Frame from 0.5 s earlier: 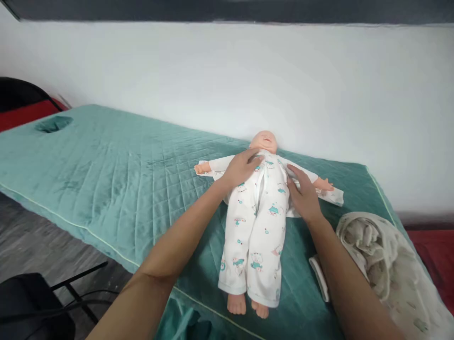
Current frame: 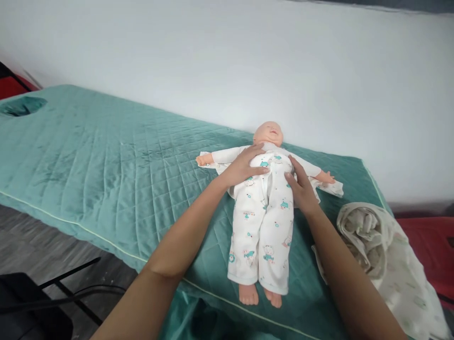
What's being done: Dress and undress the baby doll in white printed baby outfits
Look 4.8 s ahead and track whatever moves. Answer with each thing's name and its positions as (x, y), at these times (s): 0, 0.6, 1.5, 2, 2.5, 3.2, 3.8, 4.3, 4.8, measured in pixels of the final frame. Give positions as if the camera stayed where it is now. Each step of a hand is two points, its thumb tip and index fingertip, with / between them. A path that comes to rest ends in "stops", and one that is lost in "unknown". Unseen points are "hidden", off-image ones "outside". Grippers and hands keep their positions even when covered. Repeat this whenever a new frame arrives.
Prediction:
white baby pants with teal prints: (263, 219) (263, 229) (261, 233) (262, 236) (263, 217) (263, 226) (260, 234) (254, 242) (265, 273)
left hand: (270, 171)/(271, 153) (264, 172)/(268, 172) (250, 188)/(242, 190) (242, 204)/(245, 195) (244, 182)/(249, 175) (237, 210)/(244, 199) (235, 233)/(236, 229) (245, 245)/(241, 226) (259, 302)/(250, 250)
right hand: (285, 174)/(288, 157) (275, 179)/(282, 175) (274, 190)/(292, 202) (285, 203)/(297, 214) (281, 210)/(282, 205) (283, 215)/(289, 217) (276, 222)/(285, 227) (256, 292)/(267, 255) (273, 290)/(282, 262)

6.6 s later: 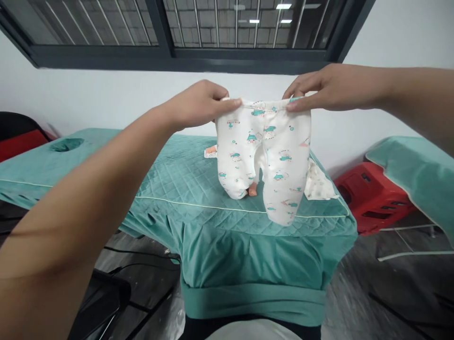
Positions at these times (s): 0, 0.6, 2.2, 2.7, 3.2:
baby doll: (252, 189) (252, 189) (230, 143) (185, 143) (177, 146)
white baby pants with teal prints: (264, 151) (224, 137) (213, 174) stops
left hand: (237, 98)/(218, 106) (220, 96)/(213, 105) (230, 140)/(233, 145) (177, 141)/(181, 147) unknown

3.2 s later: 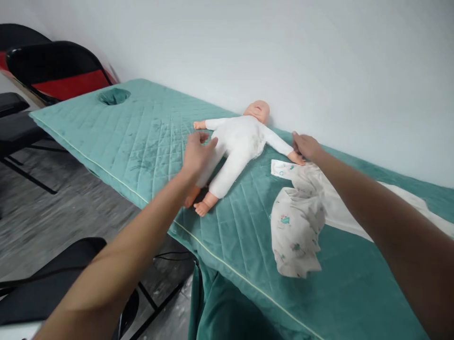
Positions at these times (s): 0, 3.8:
right hand: (293, 132)/(290, 147) outside

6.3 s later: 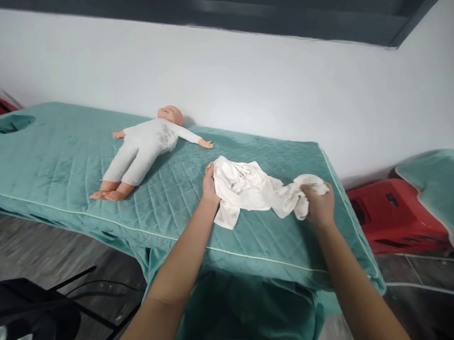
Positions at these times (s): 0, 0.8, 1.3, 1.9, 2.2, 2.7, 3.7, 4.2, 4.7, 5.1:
cream printed baby shirt: (241, 187) (245, 188) (241, 191) (273, 178) (274, 186) (266, 204) (243, 182) (244, 176) stops
cream printed baby pants: (298, 196) (317, 205) (324, 206) stops
left hand: (215, 163)/(217, 167) (221, 165)/(219, 165) (249, 168)/(244, 167) (214, 137)/(227, 135) (209, 137)/(216, 128) (206, 154)/(193, 152) (230, 163)/(224, 151) (233, 156)/(227, 150) (235, 167)/(226, 159) (232, 181)/(228, 171)
right hand: (302, 186)/(314, 184) (311, 197)/(322, 185) (256, 169)/(250, 153) (307, 162)/(301, 153) (344, 170)/(328, 165) (322, 176)/(311, 172) (254, 169)/(265, 158) (251, 162)/(261, 156) (247, 172)/(258, 163) (245, 197)/(253, 183)

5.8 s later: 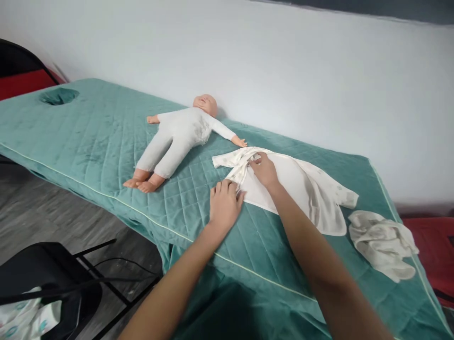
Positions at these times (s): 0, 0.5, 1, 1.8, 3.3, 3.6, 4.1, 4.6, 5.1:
cream printed baby shirt: (285, 184) (288, 184) (295, 186) stops
left hand: (241, 192)/(237, 188) (244, 190)/(243, 190) (252, 191)/(243, 182) (234, 190)/(237, 182) (219, 153)/(227, 144) (215, 147)/(222, 140) (253, 198)/(251, 190) (256, 203)/(261, 196) (256, 189)/(255, 191)
right hand: (251, 163)/(255, 155) (252, 161)/(252, 162) (269, 156)/(269, 157) (264, 161)/(269, 152) (272, 162)/(273, 154) (272, 161)/(273, 155) (273, 162)/(273, 158) (272, 162)/(273, 159) (275, 159)/(274, 156)

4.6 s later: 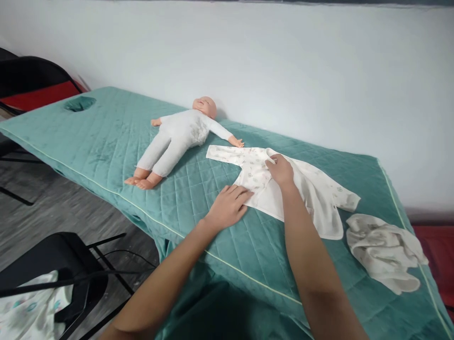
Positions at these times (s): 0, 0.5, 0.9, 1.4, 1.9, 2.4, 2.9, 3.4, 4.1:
cream printed baby shirt: (287, 187) (286, 187) (285, 186) (285, 186) (284, 186) (282, 186) (278, 185) (270, 183) (272, 183)
left hand: (246, 203)/(252, 195) (246, 189)/(246, 191) (223, 182)/(223, 174) (240, 190)/(246, 186) (236, 189)/(242, 186) (239, 191)/(244, 189) (245, 195)/(253, 194) (299, 191)/(301, 187) (305, 182)/(309, 180)
right hand: (268, 162)/(269, 159) (270, 159)/(270, 156) (259, 159)/(257, 155) (254, 163)/(260, 151) (256, 161)/(261, 154) (246, 165)/(245, 158) (258, 187)/(258, 172) (338, 190)/(350, 190) (318, 176)/(318, 175)

